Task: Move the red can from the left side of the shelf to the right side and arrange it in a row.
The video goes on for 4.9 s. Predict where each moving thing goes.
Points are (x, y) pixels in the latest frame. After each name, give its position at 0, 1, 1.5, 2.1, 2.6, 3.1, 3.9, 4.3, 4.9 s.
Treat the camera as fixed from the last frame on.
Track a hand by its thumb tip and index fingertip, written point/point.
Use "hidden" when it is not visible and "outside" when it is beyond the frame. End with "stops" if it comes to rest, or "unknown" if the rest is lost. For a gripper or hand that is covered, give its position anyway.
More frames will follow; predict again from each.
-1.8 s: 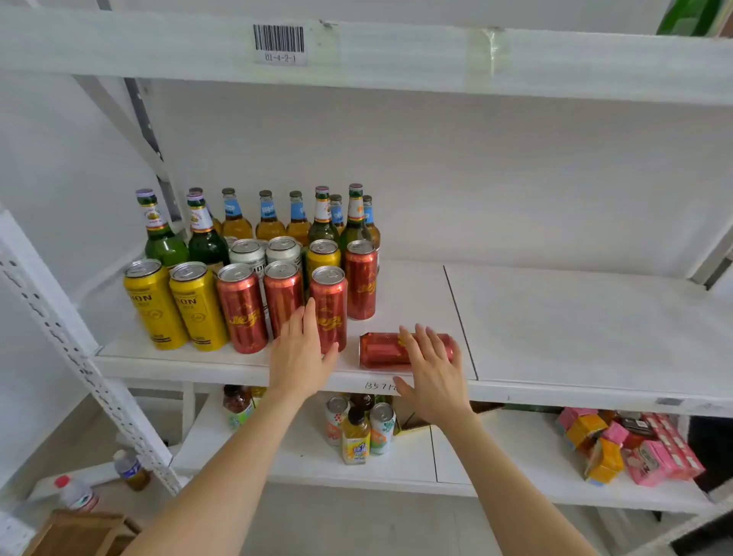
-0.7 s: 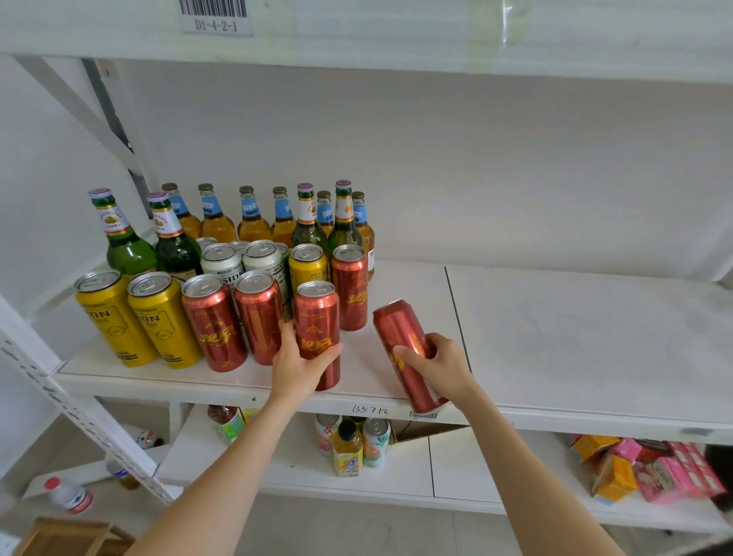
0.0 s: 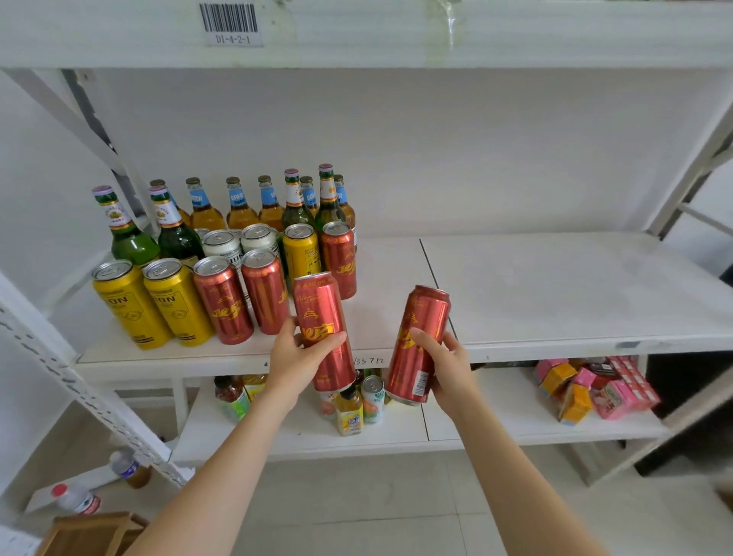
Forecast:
red can: (324, 332) (509, 319) (596, 279) (712, 274) (691, 248) (643, 233) (634, 239) (659, 249) (695, 257)
red can: (418, 344) (600, 336) (671, 301) outside (728, 254) (672, 224) (657, 214) stops
left hand: (344, 332)/(319, 312) (537, 322)/(498, 303) (634, 285)/(585, 267) outside/(701, 265) (730, 256)/(679, 241) (678, 239)/(634, 226) (661, 251)/(632, 234) (694, 256)/(655, 239) outside/(697, 246)
right hand: (406, 336)/(419, 328) (596, 327)/(601, 318) (669, 293)/(672, 288) outside outside/(727, 245) (673, 220)/(681, 213) (668, 228)/(673, 219) (674, 281)/(662, 256) (693, 282)/(691, 261)

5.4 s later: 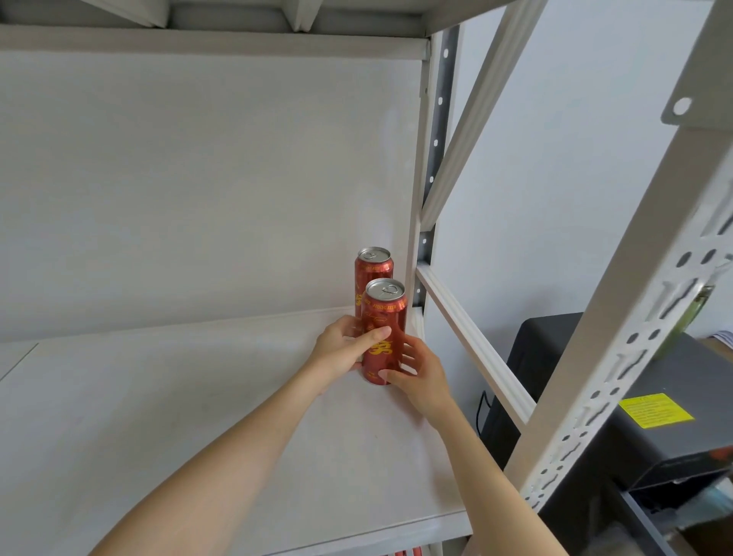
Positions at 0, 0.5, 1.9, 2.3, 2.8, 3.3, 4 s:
left hand: (392, 328)/(374, 327) (385, 312)/(368, 317) (254, 496)/(243, 436) outside outside outside outside
right hand: (379, 370)/(392, 336) (378, 356)/(392, 326) (358, 473)/(374, 404) outside/(203, 494) outside outside outside

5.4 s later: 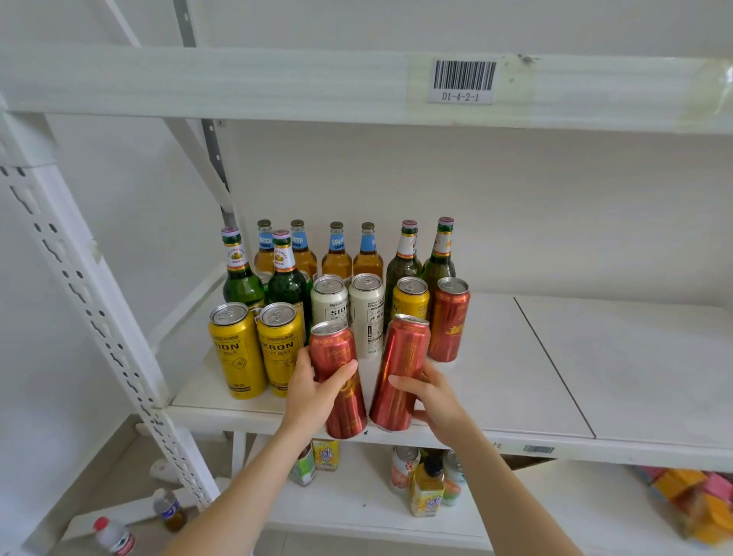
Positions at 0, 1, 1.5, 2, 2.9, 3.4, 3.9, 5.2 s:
red can: (338, 379) (364, 447) (538, 472) (667, 445) outside outside outside outside
red can: (400, 373) (494, 462) (721, 496) outside outside outside outside outside
left hand: (356, 362)/(331, 345) (390, 427)/(362, 401) (606, 465)/(548, 428) outside/(671, 396) outside outside outside outside
right hand: (386, 382)/(394, 357) (477, 473)/(486, 436) (714, 517)/(683, 463) outside outside outside outside outside

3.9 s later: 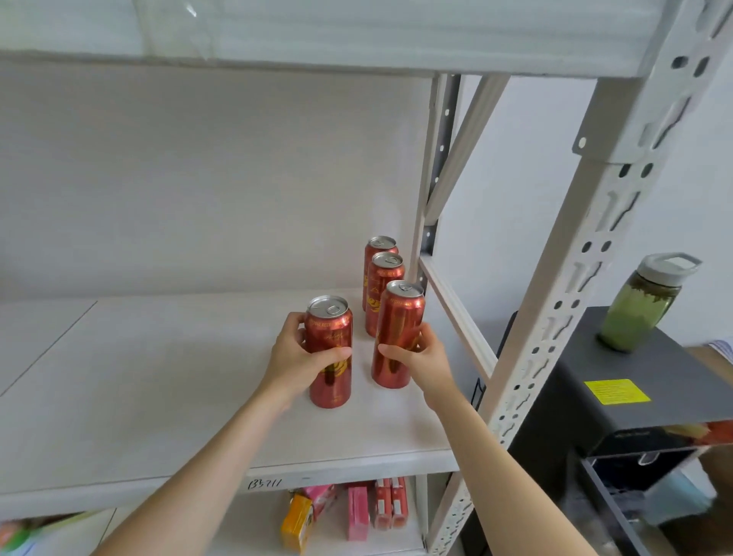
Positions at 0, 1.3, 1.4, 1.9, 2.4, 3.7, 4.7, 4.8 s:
red can: (329, 351) (332, 348) (333, 349) (368, 365) (402, 360) (398, 348) stops
red can: (397, 334) (392, 315) stops
left hand: (352, 353)/(323, 326) (335, 345)/(326, 333) (338, 346)/(327, 335) (374, 364)/(357, 353) (407, 354)/(386, 352) (335, 363)/(325, 345) (47, 533)/(46, 458) outside
right hand: (379, 348)/(399, 328) (364, 382)/(384, 352) (345, 392)/(364, 352) (362, 403)/(379, 362) (394, 394)/(409, 357) (398, 383)/(421, 354) (158, 516)/(191, 431) (108, 518)/(142, 431)

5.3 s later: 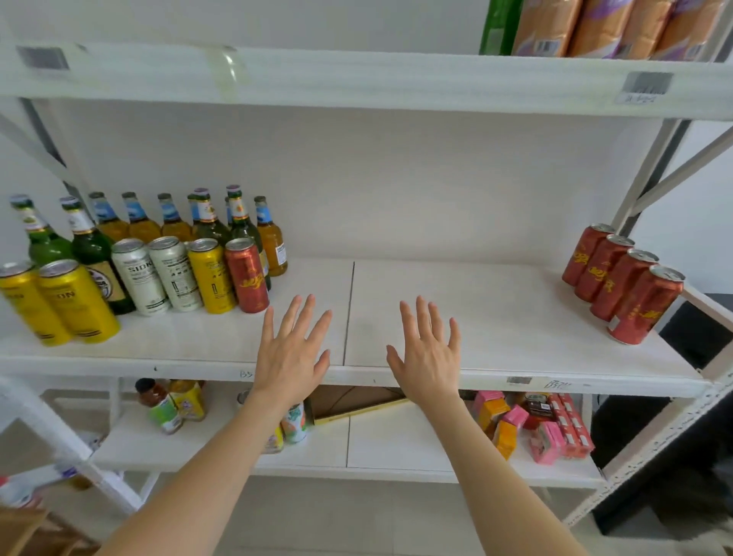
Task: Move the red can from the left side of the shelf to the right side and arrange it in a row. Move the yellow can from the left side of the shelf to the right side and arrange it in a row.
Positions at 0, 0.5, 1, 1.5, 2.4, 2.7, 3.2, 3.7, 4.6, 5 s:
yellow can: (34, 304) (34, 304) (34, 304) (34, 304) (36, 300) (31, 306) outside outside (188, 376) (286, 334)
yellow can: (79, 302) (79, 302) (79, 302) (79, 302) (68, 297) (63, 300) (9, 331) outside (226, 381) (328, 332)
left hand: (325, 353)/(322, 313) (241, 346)/(240, 308) (118, 352)/(119, 312) outside (30, 297)/(54, 277) (39, 295)/(34, 278) outside outside (205, 351)/(197, 335) (304, 312)/(292, 300)
right hand: (386, 342)/(406, 300) (294, 339)/(313, 299) (177, 335)/(200, 297) (63, 342)/(95, 303) (67, 320)/(94, 294) (71, 317)/(93, 300) (42, 334)/(65, 323) (21, 380)/(58, 363) (255, 379)/(278, 360) (339, 339)/(356, 325)

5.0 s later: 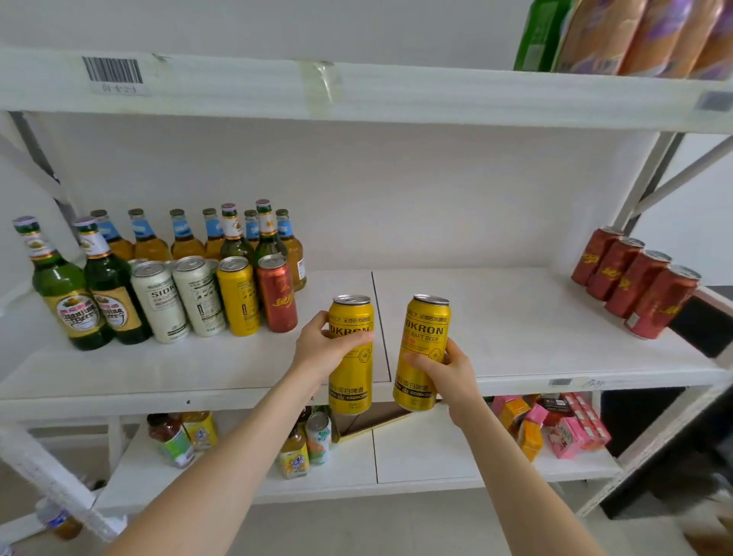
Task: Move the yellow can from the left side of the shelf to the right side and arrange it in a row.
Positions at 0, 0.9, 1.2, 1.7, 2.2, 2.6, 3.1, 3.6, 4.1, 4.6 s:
yellow can: (350, 354) (564, 327) (576, 302) (573, 282) (559, 269) (557, 267) (572, 266) (600, 279) (604, 272) (598, 267)
yellow can: (421, 352) (617, 321) (624, 300) (604, 279) (579, 263) (571, 258) (570, 249) stops
left hand: (373, 331)/(353, 319) (575, 308)/(543, 298) (584, 289)/(560, 278) (579, 277)/(557, 267) (563, 267)/(543, 256) (563, 265)/(538, 255) (573, 264)/(551, 255) (609, 279)/(581, 268) (611, 271)/(578, 264) (605, 266)/(571, 262)
right hand: (406, 355)/(418, 340) (597, 326)/(598, 312) (606, 308)/(609, 295) (589, 285)/(592, 274) (565, 269)/(571, 259) (556, 264)/(563, 254) (549, 303)/(551, 279) (572, 310)/(578, 289) (574, 301)/(583, 279) (569, 298)/(577, 277)

